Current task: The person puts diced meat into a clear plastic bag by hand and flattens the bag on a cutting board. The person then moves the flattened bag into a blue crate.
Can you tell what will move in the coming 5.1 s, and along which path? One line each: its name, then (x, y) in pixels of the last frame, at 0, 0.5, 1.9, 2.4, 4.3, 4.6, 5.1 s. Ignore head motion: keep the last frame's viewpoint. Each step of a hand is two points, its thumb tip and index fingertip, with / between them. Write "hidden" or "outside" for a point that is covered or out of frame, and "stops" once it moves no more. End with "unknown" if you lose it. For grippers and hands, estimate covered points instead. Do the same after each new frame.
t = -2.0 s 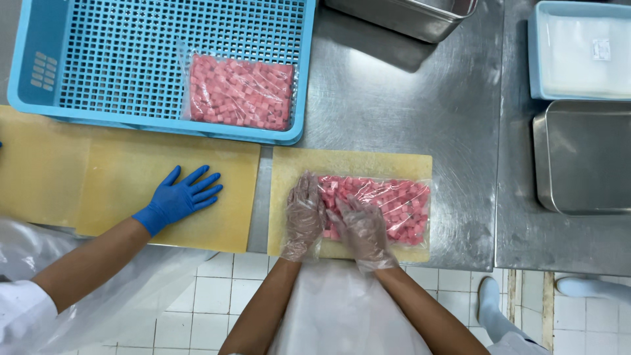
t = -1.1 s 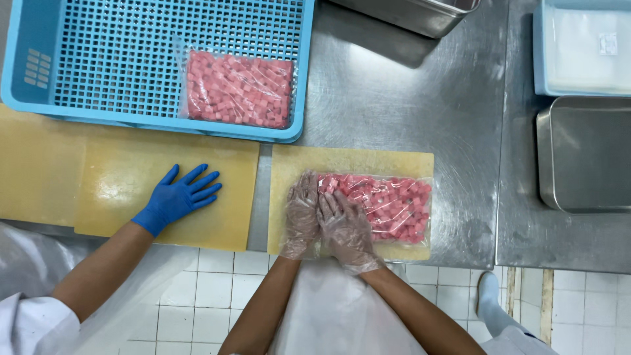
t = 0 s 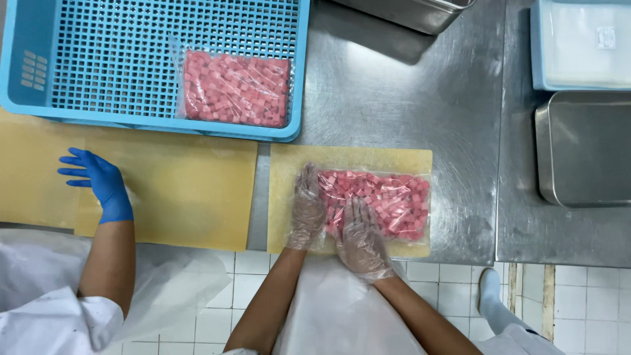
left hand: (318, 198)/(314, 165) (323, 193)/(316, 163) (318, 191)/(312, 168) (320, 183)/(314, 166) (319, 210)/(316, 178) stops
right hand: (332, 231)/(347, 203) (333, 227)/(349, 201) (364, 203)/(344, 186) (333, 226)/(331, 200) (363, 223)/(349, 211) (334, 231)/(342, 225) (323, 234)/(340, 222)

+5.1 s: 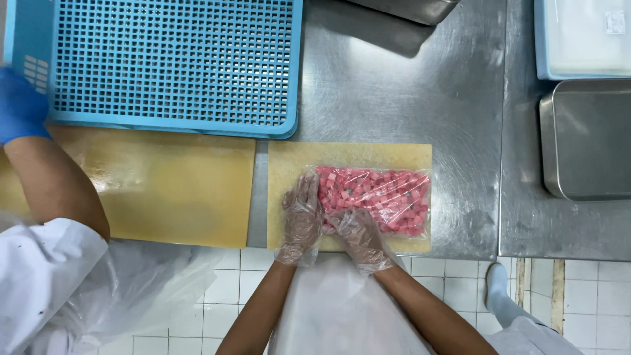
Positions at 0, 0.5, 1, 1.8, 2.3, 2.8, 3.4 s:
right hand: (322, 231)/(339, 219) (332, 232)/(336, 226) (333, 236)/(335, 224) (323, 231)/(326, 217) (328, 219)/(326, 201) (327, 225)/(328, 202) (338, 200)/(339, 173)

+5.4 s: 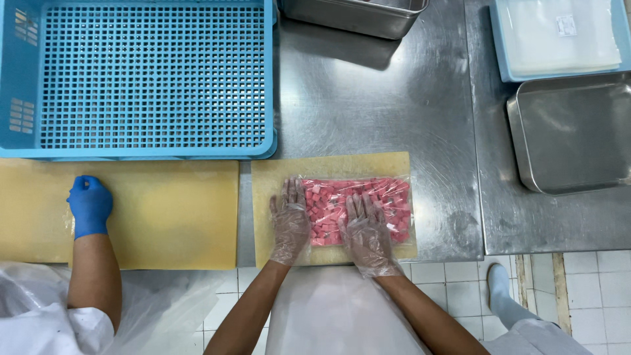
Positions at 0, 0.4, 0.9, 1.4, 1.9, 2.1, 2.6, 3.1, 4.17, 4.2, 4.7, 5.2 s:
right hand: (338, 223)/(347, 198) (351, 206)/(368, 182) (388, 194)/(405, 174) (408, 200)/(404, 203) (416, 193)/(420, 193) (383, 204)/(395, 189) (370, 206)/(390, 182) (373, 205)/(384, 177) (363, 214)/(378, 186) (361, 218)/(377, 189) (409, 198)/(420, 189) (410, 202)/(413, 202)

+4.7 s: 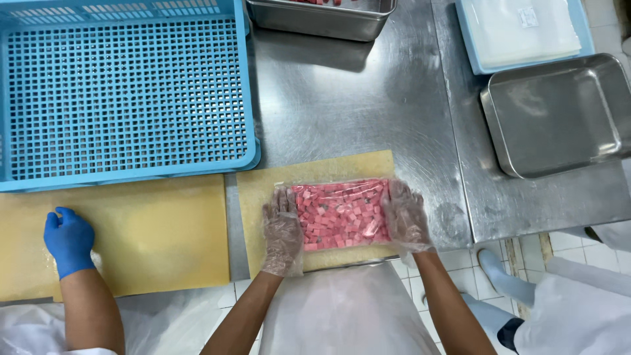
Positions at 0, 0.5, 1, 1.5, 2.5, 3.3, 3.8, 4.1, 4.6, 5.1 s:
left hand: (292, 229)/(290, 194) (292, 228)/(290, 192) (293, 227)/(291, 194) (295, 222)/(293, 191) (296, 218)/(292, 189) stops
right hand: (395, 195)/(405, 185) (397, 199)/(400, 198) (390, 208)/(396, 211) (350, 234)/(378, 221) (396, 211)/(385, 200) (389, 246)/(375, 226) (355, 249)/(355, 224) (363, 240)/(360, 223) (372, 243)/(354, 223) (374, 230)/(357, 209)

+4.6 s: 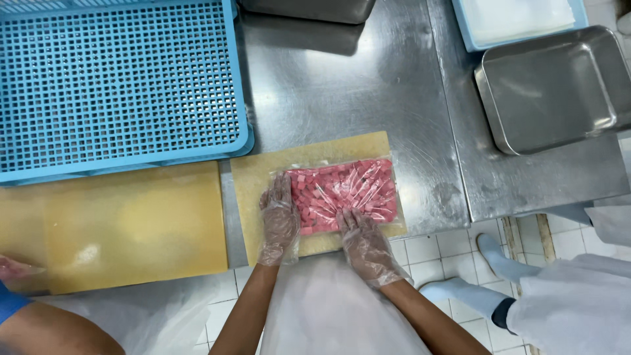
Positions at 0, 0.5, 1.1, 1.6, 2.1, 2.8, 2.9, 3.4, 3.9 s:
right hand: (368, 227)/(350, 209) (369, 213)/(351, 193) (342, 244)/(342, 220) (349, 242)/(359, 208) (339, 243)/(357, 206) (336, 237)/(351, 206) (342, 233)/(360, 202) (363, 232)/(378, 207) (357, 218)/(374, 191)

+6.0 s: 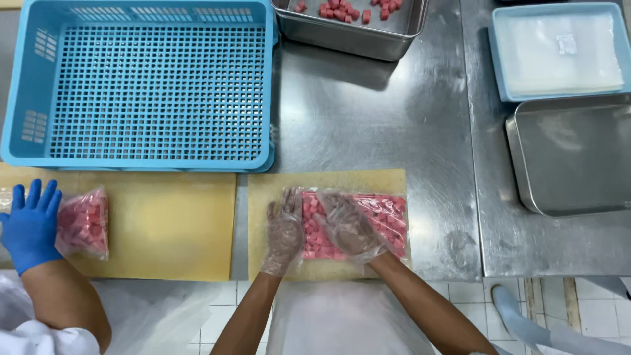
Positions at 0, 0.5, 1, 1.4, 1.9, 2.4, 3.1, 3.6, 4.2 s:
left hand: (296, 225)/(300, 191) (297, 224)/(299, 193) (299, 238)/(303, 203) (298, 237)/(302, 204) (301, 219)/(303, 192) (299, 229)/(298, 195) (300, 226)/(299, 192) stops
right hand: (316, 216)/(316, 194) (362, 216)/(376, 188) (351, 231)/(360, 203) (342, 235)/(354, 203) (409, 209)/(418, 207) (407, 213)/(407, 215) (385, 203)/(394, 206) (392, 208)/(394, 212) (393, 206)/(397, 213)

